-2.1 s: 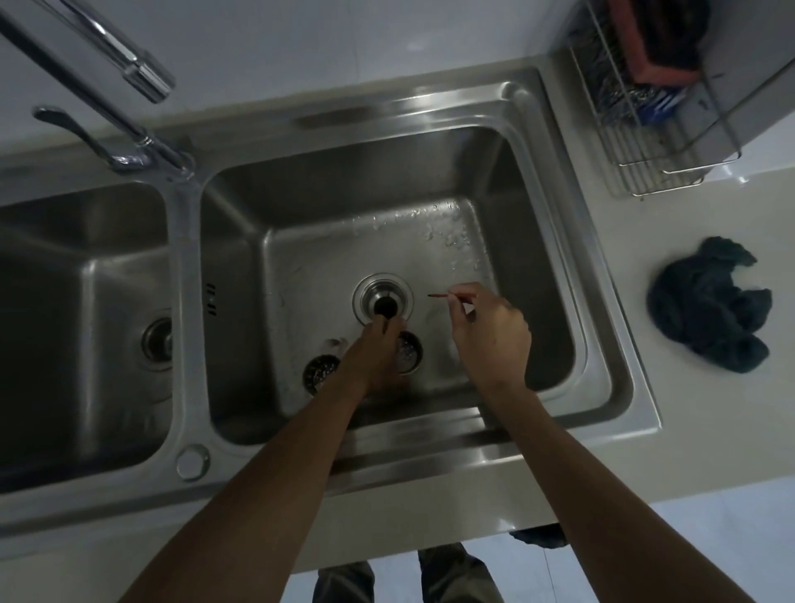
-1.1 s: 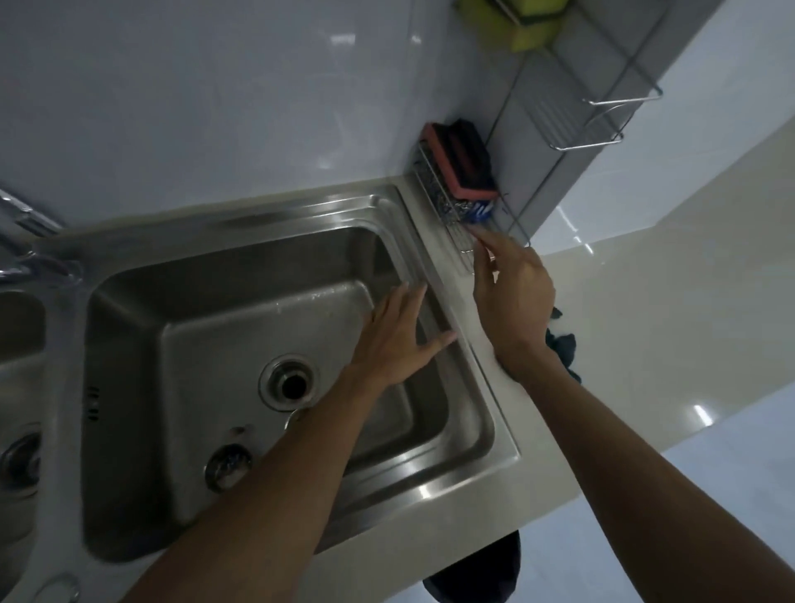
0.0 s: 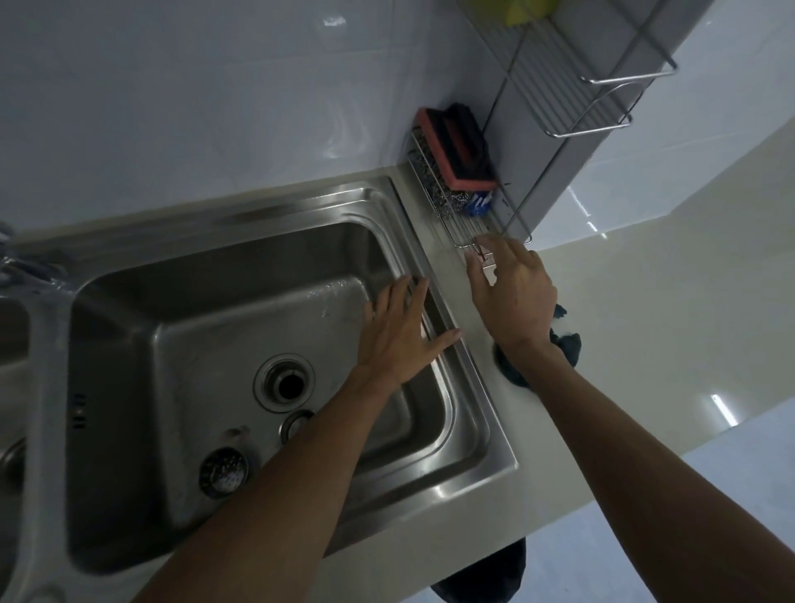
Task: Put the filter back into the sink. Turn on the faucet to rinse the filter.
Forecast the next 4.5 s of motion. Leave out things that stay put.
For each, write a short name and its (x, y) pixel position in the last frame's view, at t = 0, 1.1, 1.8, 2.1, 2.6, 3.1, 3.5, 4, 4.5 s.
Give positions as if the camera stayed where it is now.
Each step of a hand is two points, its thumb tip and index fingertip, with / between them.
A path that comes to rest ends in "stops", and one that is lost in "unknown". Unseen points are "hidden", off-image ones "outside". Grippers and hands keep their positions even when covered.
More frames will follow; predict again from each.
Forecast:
round metal sink filter: (297, 428) (295, 436) (232, 351) (221, 344) (205, 339) (227, 345) (230, 363) (215, 355) (216, 365)
left hand: (460, 329)/(422, 275) (227, 446)/(185, 401) outside outside (27, 276)/outside (139, 395)/(89, 337) (158, 421)/(160, 372) (156, 413)/(147, 364) (155, 412)/(142, 362)
right hand: (472, 250)/(481, 241) (293, 448)/(292, 397) (220, 384)/(247, 332) (203, 378)/(243, 321) (189, 370)/(227, 315) (209, 373)/(250, 328) (228, 346)/(243, 362) (219, 330)/(220, 351) (204, 390)/(232, 338)

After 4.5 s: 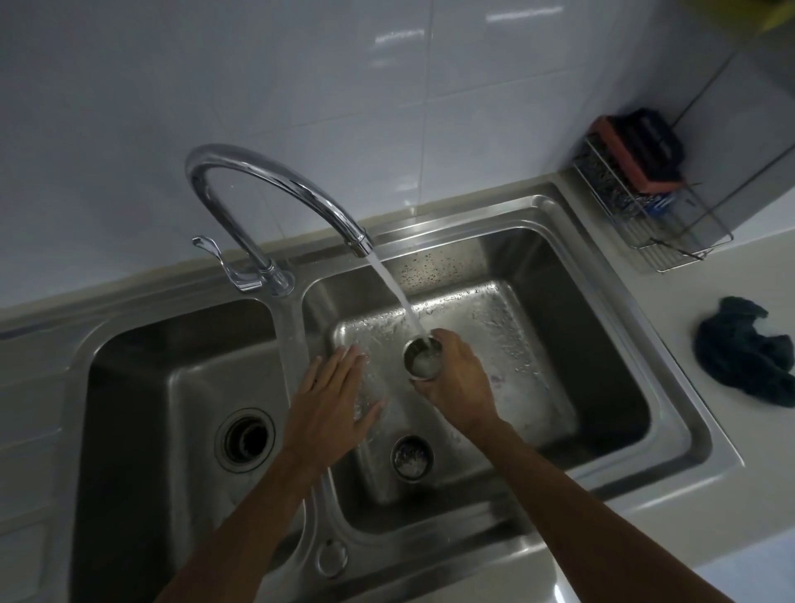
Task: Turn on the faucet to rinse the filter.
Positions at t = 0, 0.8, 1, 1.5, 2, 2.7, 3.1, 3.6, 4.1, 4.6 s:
round metal sink filter: (424, 358) (412, 339) (423, 341) (433, 338) (431, 356) (438, 359) (437, 356) (462, 400) (461, 427) (471, 430)
left hand: (381, 397)/(358, 354) (373, 402)/(325, 347) (373, 400)/(318, 348) (373, 401)/(323, 349) stops
right hand: (411, 381)/(433, 335) (400, 361)/(428, 317) (407, 361)/(438, 319) (413, 336)/(440, 330) (433, 338)/(425, 343) (424, 383)/(450, 333) (423, 384)/(443, 330) (458, 385)/(459, 400) (457, 431)/(469, 400) (407, 454)/(407, 420)

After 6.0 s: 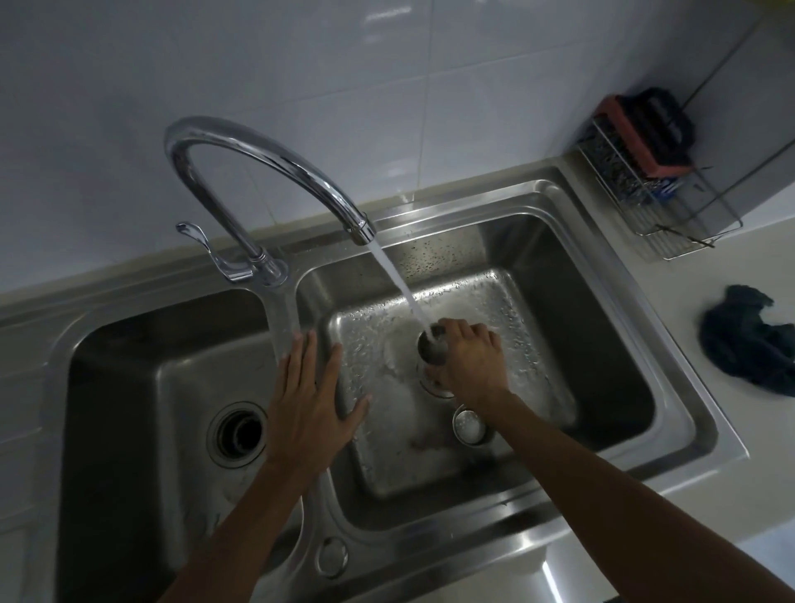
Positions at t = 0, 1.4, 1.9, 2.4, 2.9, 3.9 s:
round metal sink filter: (434, 346) (442, 336) (428, 392) (413, 422) stops
chrome faucet lever: (211, 251) (211, 251) (211, 251) (211, 251) (211, 251) (224, 264)
left hand: (370, 395)/(333, 342) (369, 395)/(332, 342) (366, 391)/(331, 347) (364, 392)/(330, 345) (374, 392)/(331, 335) (261, 281)/(188, 222)
right hand: (423, 365)/(443, 326) (446, 322)/(432, 343) (417, 413)/(438, 368) (412, 451)/(420, 398) (395, 420)/(397, 359) (350, 396)/(358, 327)

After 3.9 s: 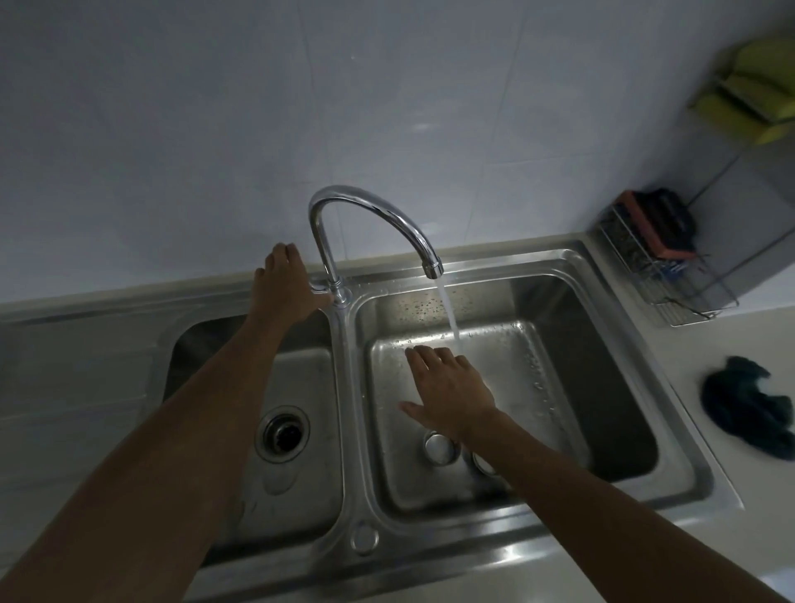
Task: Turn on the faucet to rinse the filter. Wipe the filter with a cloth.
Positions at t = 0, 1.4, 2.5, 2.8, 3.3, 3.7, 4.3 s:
round metal sink filter: (441, 448) (441, 448) (441, 448) (441, 440) (442, 426) hidden hidden
dark teal cloth: (748, 405) (748, 405) (737, 377) (602, 376) (514, 402) (458, 361) (442, 341)
left hand: (336, 301)/(290, 250) (429, 386)/(398, 318) (695, 462)/(660, 398) (473, 442)/(463, 401) (461, 432)/(449, 423) (436, 358)/(464, 364) (425, 326)/(452, 340)
right hand: (398, 400)/(410, 346) (461, 408)/(475, 357) (740, 398)/(731, 374) (607, 387)/(604, 367) (515, 396)/(516, 383) (457, 380)/(454, 362) (438, 373)/(438, 340)

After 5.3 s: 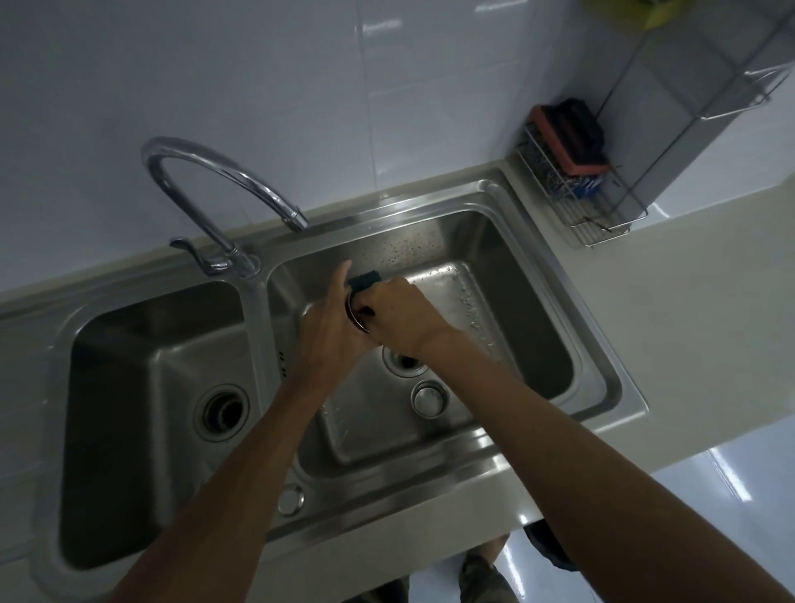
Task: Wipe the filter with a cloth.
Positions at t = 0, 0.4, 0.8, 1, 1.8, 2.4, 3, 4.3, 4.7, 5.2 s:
round metal sink filter: (429, 399) (429, 399) (429, 399) (429, 399) (429, 399) (441, 396) (412, 307) (416, 311) (400, 315) (402, 307)
round metal sink filter: (356, 311) (377, 324) (373, 311) (375, 325) (374, 408) (371, 420) stops
dark teal cloth: (365, 286) (405, 336) (386, 298) (399, 362) (472, 346) (490, 350) (422, 292) (422, 302) (419, 288) (418, 342)
left hand: (390, 332)/(344, 261) (401, 356)/(369, 279) (384, 319)/(365, 258) (383, 324)/(372, 280) (382, 430)/(369, 387) (445, 410)/(444, 377) (412, 285)/(434, 298) (414, 311)/(407, 258) (432, 332)/(383, 271) (397, 315)/(387, 266)
right hand: (368, 309)/(364, 321) (393, 311)/(380, 318) (384, 317)/(383, 321) (381, 329)/(384, 336) (479, 321)/(469, 325) (500, 324)/(491, 328) (432, 302)/(431, 277) (421, 304)/(417, 314) (423, 245)/(408, 253) (408, 309)/(410, 319)

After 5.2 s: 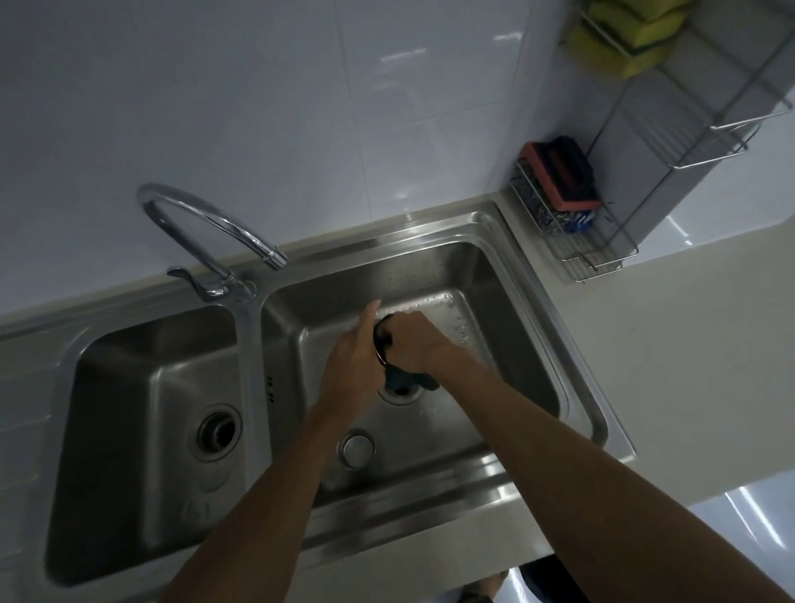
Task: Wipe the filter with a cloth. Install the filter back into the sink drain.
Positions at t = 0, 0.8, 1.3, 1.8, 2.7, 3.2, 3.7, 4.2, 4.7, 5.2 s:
round metal sink filter: (381, 341) (458, 364) (522, 358) (473, 353) (393, 375) (397, 377) stops
round metal sink filter: (356, 449) (356, 449) (356, 449) (356, 449) (356, 449) (356, 449) (350, 451) (312, 398) (170, 431) (196, 436)
dark teal cloth: (404, 372) (516, 339) (602, 342) (616, 334) (616, 334) (616, 334) (616, 334) (616, 334) hidden hidden
left hand: (379, 347)/(371, 299) (494, 387)/(457, 337) (559, 377)/(519, 327) (504, 375)/(454, 315) (341, 422)/(309, 376) (335, 417)/(303, 373) (331, 415)/(301, 373) (267, 441)/(232, 397) (136, 469)/(104, 437) (138, 478)/(112, 447)
right hand: (390, 342)/(391, 351) (521, 309)/(511, 324) (625, 371)/(620, 342) (470, 372)/(485, 339) (387, 393)/(396, 359) (397, 395)/(394, 369) (361, 468)/(344, 426) (314, 431)/(303, 373) (171, 459)/(162, 405) (199, 460)/(201, 415)

